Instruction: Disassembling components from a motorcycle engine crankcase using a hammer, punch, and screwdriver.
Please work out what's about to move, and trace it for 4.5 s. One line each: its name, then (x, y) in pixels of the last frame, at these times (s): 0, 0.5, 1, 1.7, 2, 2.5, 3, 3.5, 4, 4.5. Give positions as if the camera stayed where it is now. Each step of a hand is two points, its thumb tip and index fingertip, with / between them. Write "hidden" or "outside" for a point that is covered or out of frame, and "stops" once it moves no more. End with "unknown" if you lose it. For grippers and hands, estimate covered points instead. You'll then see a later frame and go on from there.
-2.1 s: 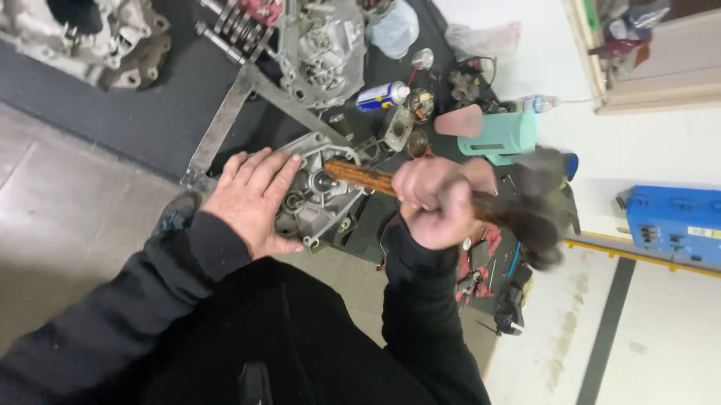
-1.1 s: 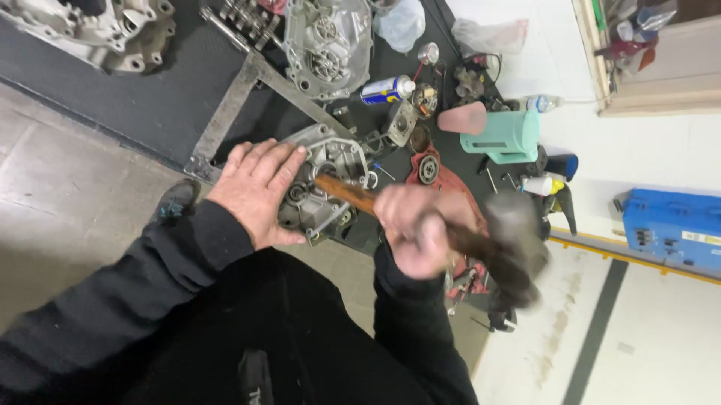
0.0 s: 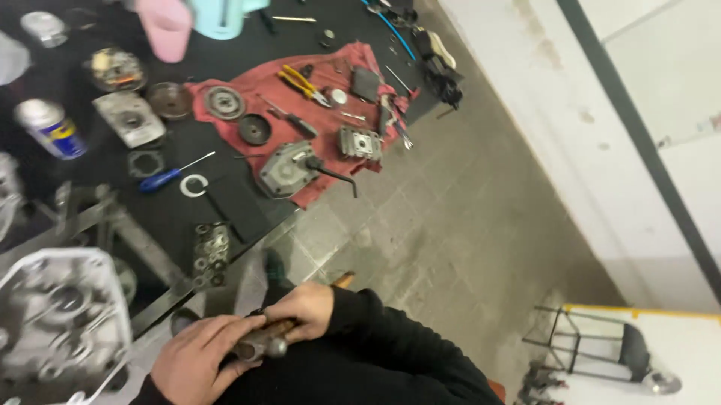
ball-peen hammer with wooden handle: (276, 332) (381, 224) (421, 188) (431, 218) (429, 220) (413, 147) (346, 169) (243, 216) (168, 234) (115, 272)
red T-handle wrench: (406, 87) (406, 87) (406, 87) (407, 89) (415, 72) (345, 158) (82, 367) (85, 317) (65, 330) (54, 340)
left hand: (253, 361)/(249, 306) (370, 236)/(362, 207) (333, 116)/(323, 110) (403, 82)/(403, 81) (406, 69)/(403, 70) (342, 172)/(336, 164) (92, 389)/(75, 389) (74, 331)/(52, 328) (57, 346)/(41, 342) (56, 349)/(35, 351)
right hand: (283, 344)/(265, 325) (394, 234)/(380, 220) (425, 196)/(420, 184) (434, 224)/(433, 219) (431, 228)/(430, 222) (417, 158)/(414, 155) (352, 187)/(338, 180) (259, 224)/(245, 219) (200, 238)/(173, 217) (162, 265)/(117, 256)

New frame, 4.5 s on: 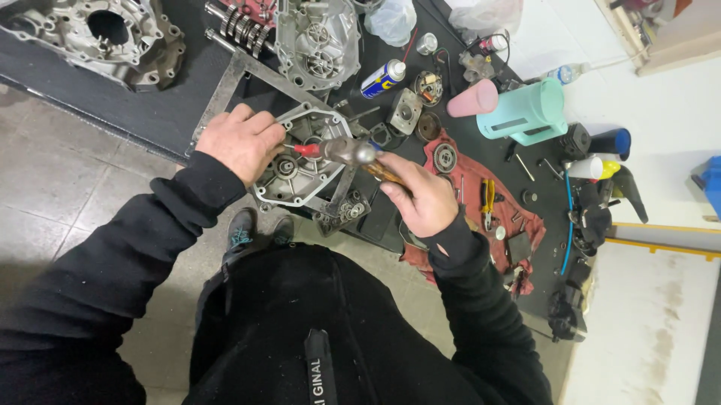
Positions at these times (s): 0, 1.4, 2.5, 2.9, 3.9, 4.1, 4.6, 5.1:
ball-peen hammer with wooden handle: (370, 161) (409, 166) (386, 153) (414, 136) (400, 113) (386, 120) (388, 132) (371, 128)
red T-handle wrench: (293, 147) (318, 156) (320, 160) (307, 137) (301, 134) stops
left hand: (279, 150)/(277, 140) (297, 160)/(290, 147) (298, 163)/(289, 155) (289, 142)/(275, 137) stops
right hand: (386, 187)/(384, 157) (419, 194)/(427, 163) (403, 183)/(403, 148) (424, 166)/(431, 135) (413, 144)/(418, 112) (400, 148)/(405, 116) (403, 157)/(407, 126) (391, 154)/(388, 120)

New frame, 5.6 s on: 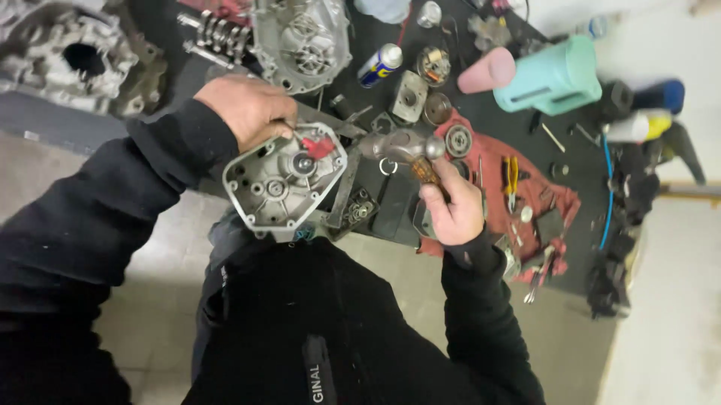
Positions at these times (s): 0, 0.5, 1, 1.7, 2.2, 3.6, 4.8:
ball-peen hammer with wooden handle: (417, 160) (387, 204) (347, 200) (373, 193) (347, 168) (332, 175) (343, 180)
red T-handle wrench: (308, 143) (300, 146) (299, 144) (299, 132) (278, 124) (263, 131) (272, 170)
left hand: (290, 136)/(285, 123) (289, 133)/(301, 122) (287, 130)/(296, 119) (283, 117)/(284, 104) (267, 115)/(267, 102) (247, 126)/(244, 111) (259, 179)/(244, 176)
right hand: (427, 187)/(433, 159) (389, 226)/(397, 198) (356, 226)/(362, 188) (375, 221)/(385, 186) (351, 196)/(358, 154) (341, 204)/(346, 161) (366, 201)/(354, 166)

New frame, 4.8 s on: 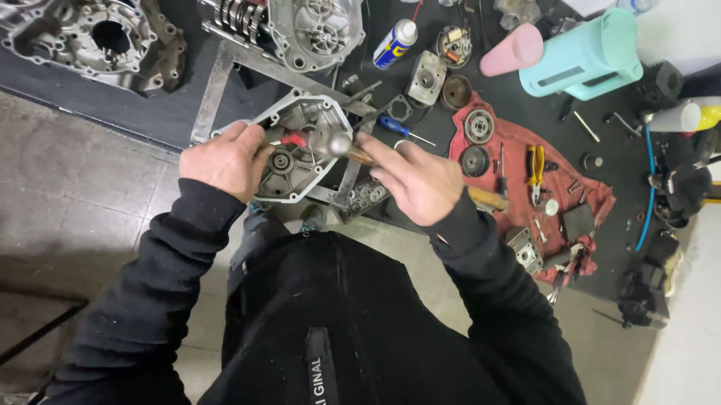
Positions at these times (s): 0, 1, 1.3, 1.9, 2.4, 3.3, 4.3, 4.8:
ball-peen hammer with wooden handle: (354, 151) (420, 125) (410, 133) (391, 133) (348, 132) (347, 133) (398, 121) (379, 117)
red T-handle wrench: (285, 141) (275, 131) (285, 131) (282, 128) (282, 130) (280, 130) (285, 117) (293, 117)
left hand: (272, 149)/(258, 146) (261, 139)/(248, 134) (271, 135)/(259, 128) (269, 130)/(262, 122) (270, 132)/(262, 123) (268, 132)/(257, 127) (272, 119)/(259, 113) (278, 119)/(269, 112)
right hand: (376, 173)/(365, 136) (429, 155)/(431, 122) (421, 159)/(420, 132) (406, 159)/(411, 126) (372, 159)/(362, 120) (362, 159)/(357, 121) (413, 148)/(419, 109) (396, 143)/(396, 105)

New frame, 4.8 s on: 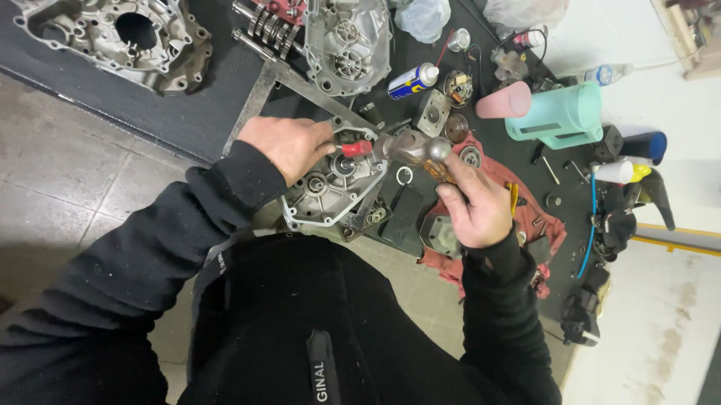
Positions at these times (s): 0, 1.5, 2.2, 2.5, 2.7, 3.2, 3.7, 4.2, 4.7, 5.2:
ball-peen hammer with wooden handle: (429, 161) (437, 163) (446, 164) (453, 160) (478, 168) (444, 180) (424, 185) (422, 187) (475, 190) (435, 213)
red T-handle wrench: (344, 149) (353, 151) (354, 151) (360, 147) (357, 128) (338, 176) (341, 174) (341, 173) (321, 158) (244, 144)
left hand: (331, 149)/(320, 140) (343, 149)/(329, 138) (346, 149)/(332, 139) (348, 145)/(334, 137) (345, 128)/(329, 130) (327, 182)/(317, 171) (332, 179)/(320, 170) (332, 175)/(319, 169) (307, 161)/(300, 153) (232, 152)/(233, 144)
right hand: (442, 186)/(448, 154) (447, 190)/(455, 159) (451, 187)/(464, 161) (461, 187)/(466, 163) (483, 195)/(490, 169) (450, 205)/(460, 178) (432, 207)/(437, 175) (433, 211)/(441, 179) (482, 206)/(476, 183) (431, 231)/(428, 224)

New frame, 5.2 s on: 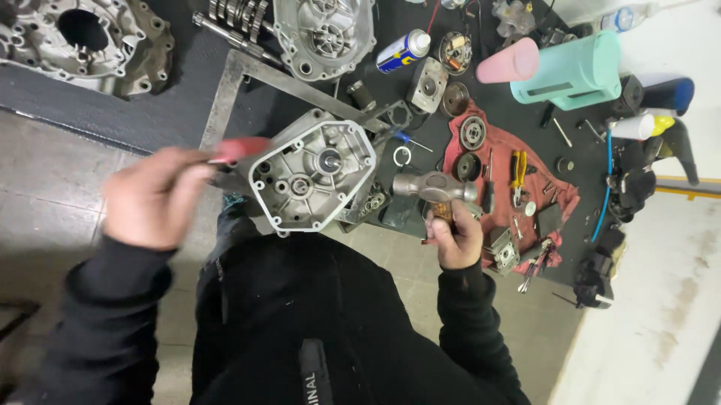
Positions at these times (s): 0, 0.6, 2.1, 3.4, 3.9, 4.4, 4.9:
ball-peen hammer with wooden handle: (439, 201) (437, 189) (416, 171) (407, 191) (396, 184) (399, 187) (454, 206)
red T-handle wrench: (220, 155) (319, 146) (320, 147) (314, 165) (315, 164) (314, 166) (87, 116)
left hand: (207, 166)/(207, 157) (306, 151)/(294, 144) (311, 151)/(297, 146) (303, 172)/(290, 160) (305, 171)/(292, 161) (302, 170)/(289, 161) (74, 140)/(78, 141)
right hand: (436, 221)/(433, 212) (435, 208)/(441, 194) (423, 189)/(429, 154) (412, 210)/(419, 175) (408, 206)/(411, 171) (411, 208)/(419, 174) (435, 223)/(442, 207)

